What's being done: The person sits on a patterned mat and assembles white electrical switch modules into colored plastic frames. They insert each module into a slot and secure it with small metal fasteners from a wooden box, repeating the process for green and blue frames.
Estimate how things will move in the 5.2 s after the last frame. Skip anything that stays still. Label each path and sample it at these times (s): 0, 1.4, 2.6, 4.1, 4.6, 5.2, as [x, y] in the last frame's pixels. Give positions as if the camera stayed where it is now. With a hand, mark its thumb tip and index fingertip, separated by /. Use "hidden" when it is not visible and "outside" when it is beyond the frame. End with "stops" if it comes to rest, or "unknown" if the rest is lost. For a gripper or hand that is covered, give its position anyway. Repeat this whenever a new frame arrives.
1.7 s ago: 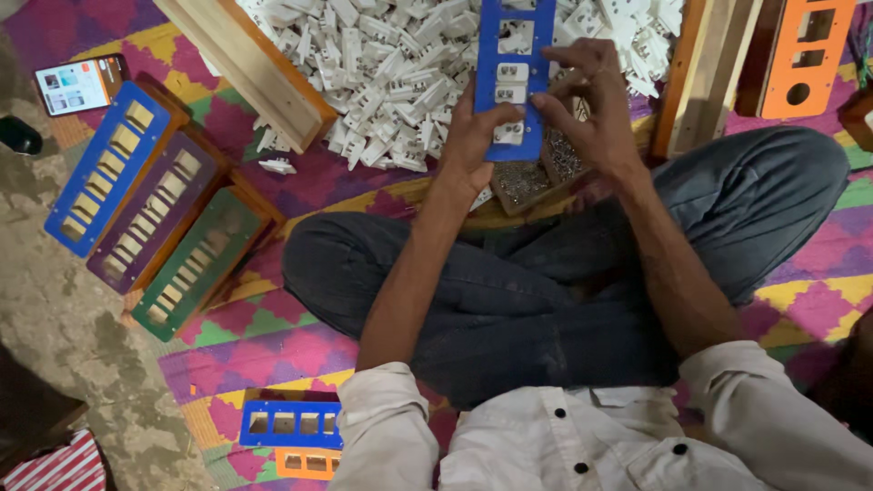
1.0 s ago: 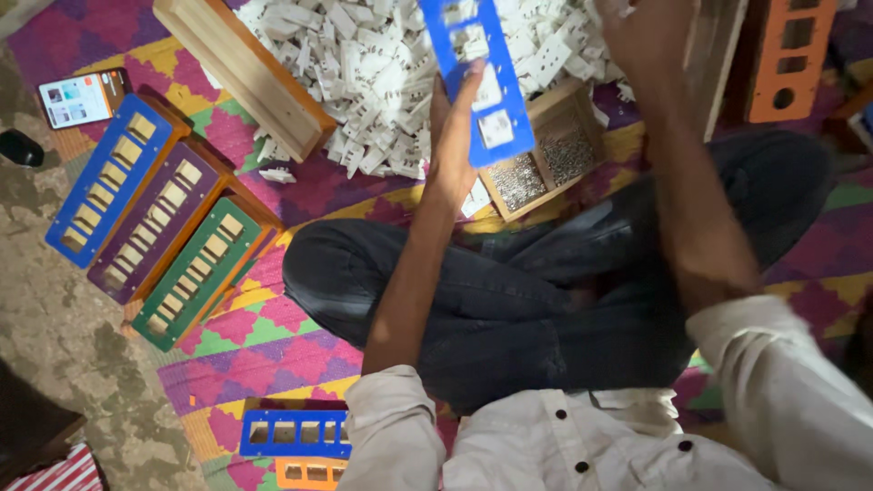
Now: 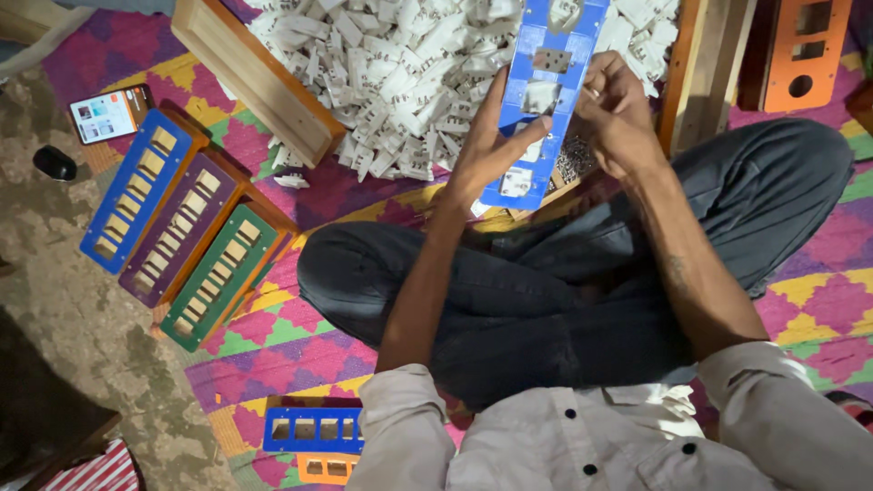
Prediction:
blue plastic faceplate: [542, 93] [539, 95] [499, 93] [521, 105] [513, 106] [510, 111]
white socket module: [542, 97] [539, 95] [500, 88] [522, 106] [513, 102] [510, 106]
left hand: [551, 123]/[530, 63] [553, 117]/[542, 81] [514, 105]/[502, 82] [534, 119]/[522, 87] [520, 116]/[520, 102] [522, 122]/[511, 82]
right hand: [576, 91]/[583, 81] [571, 99]/[557, 93] [526, 187]/[513, 171] [549, 111]/[542, 104] [538, 115]/[539, 103] [540, 115]/[542, 113]

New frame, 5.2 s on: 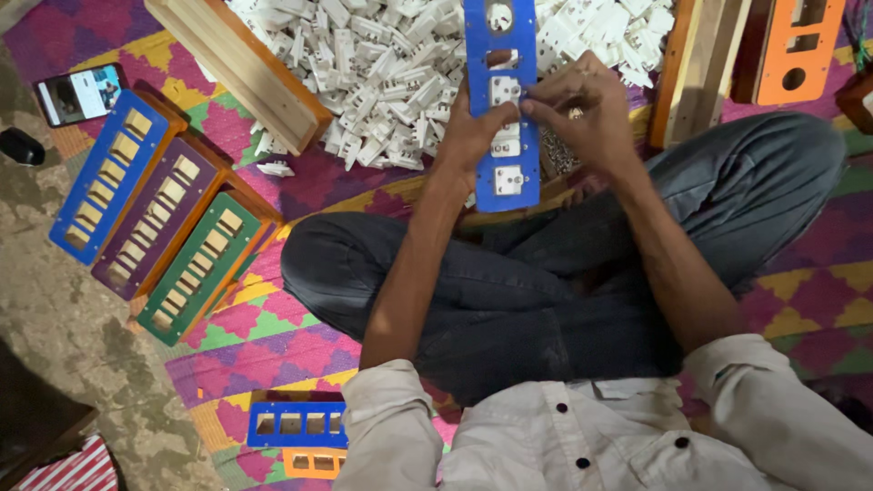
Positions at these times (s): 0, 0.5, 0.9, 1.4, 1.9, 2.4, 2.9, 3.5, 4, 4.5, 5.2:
blue plastic faceplate: [503, 98] [494, 102] [494, 101] [523, 106] [508, 95] [507, 98] [522, 100] [529, 101] [530, 100] [473, 89] [515, 111]
white socket module: [503, 93] [494, 97] [495, 94] [524, 104] [509, 93] [508, 95] [522, 100] [530, 102] [530, 104] [474, 86] [516, 109]
white switch module: hidden hidden hidden [527, 68] [507, 57] [506, 60] [522, 63] [532, 66] [534, 68] [467, 50] [519, 75]
left hand: [515, 110]/[504, 67] [493, 70]/[501, 68] [496, 66]/[502, 62] [540, 92]/[515, 57] [520, 81]/[505, 55] [520, 84]/[505, 56] [534, 88]/[518, 60] [543, 90]/[525, 60] [546, 93]/[540, 67] [484, 73]/[474, 53] [530, 99]/[523, 70]
right hand: [534, 103]/[536, 101] [600, 42]/[609, 15] [597, 18]/[602, 3] [552, 57]/[538, 54] [561, 150]/[563, 143] [569, 152]/[572, 143] [572, 58]/[572, 67] [554, 78]/[547, 69] [566, 52]/[552, 55] [523, 176]/[521, 175] [544, 80]/[536, 70]

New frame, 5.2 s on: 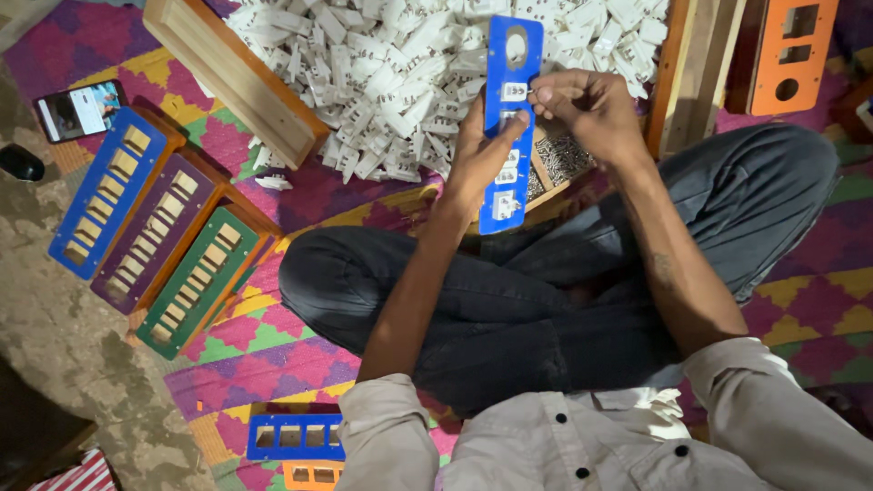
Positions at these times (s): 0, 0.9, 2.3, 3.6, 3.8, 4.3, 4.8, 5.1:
blue plastic faceplate: [510, 125] [621, 116] [533, 103] hidden hidden hidden hidden hidden
white socket module: [511, 124] [528, 122] [467, 94] hidden hidden hidden hidden hidden
white switch module: [514, 91] [525, 83] [463, 68] hidden hidden hidden hidden hidden
left hand: [525, 114]/[518, 86] [531, 105]/[541, 94] [478, 75]/[427, 65] outside outside outside outside outside
right hand: [538, 96]/[530, 86] [552, 106]/[564, 79] outside outside outside outside outside outside

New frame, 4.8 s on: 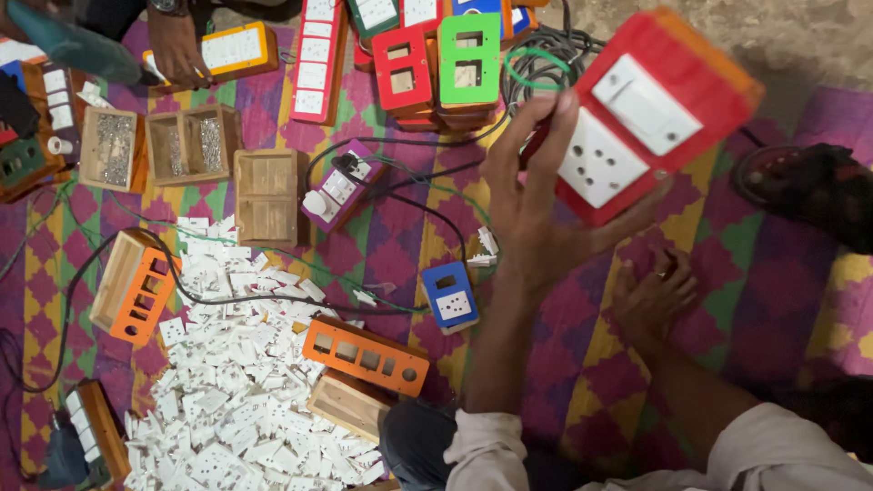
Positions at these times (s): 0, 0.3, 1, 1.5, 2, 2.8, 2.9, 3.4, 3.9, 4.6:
red switch and socket box: [636, 123] [589, 234] [597, 164] [636, 29] stops
long blue switchboard with bulb holder: [479, 7] [479, 7] [479, 7] [479, 7] outside [623, 138] [598, 138] [562, 157] [561, 154] [628, 142]
left hand: [652, 192]/[565, 121] [583, 235]/[581, 228] [623, 173]/[576, 150] [546, 3]/[529, 11] [549, 14]/[554, 3] [656, 280]/[596, 226] [648, 279]/[612, 242] [592, 299]/[565, 274] [601, 296]/[565, 267] [641, 210]/[623, 192]
right hand: [627, 262]/[656, 250] [630, 261]/[660, 250] [628, 256]/[663, 242] [626, 254]/[659, 241] [628, 262]/[660, 244] [645, 265]/[665, 252] [646, 266]/[660, 252] [621, 266]/[653, 254] [625, 269]/[654, 256] [608, 274]/[639, 264]

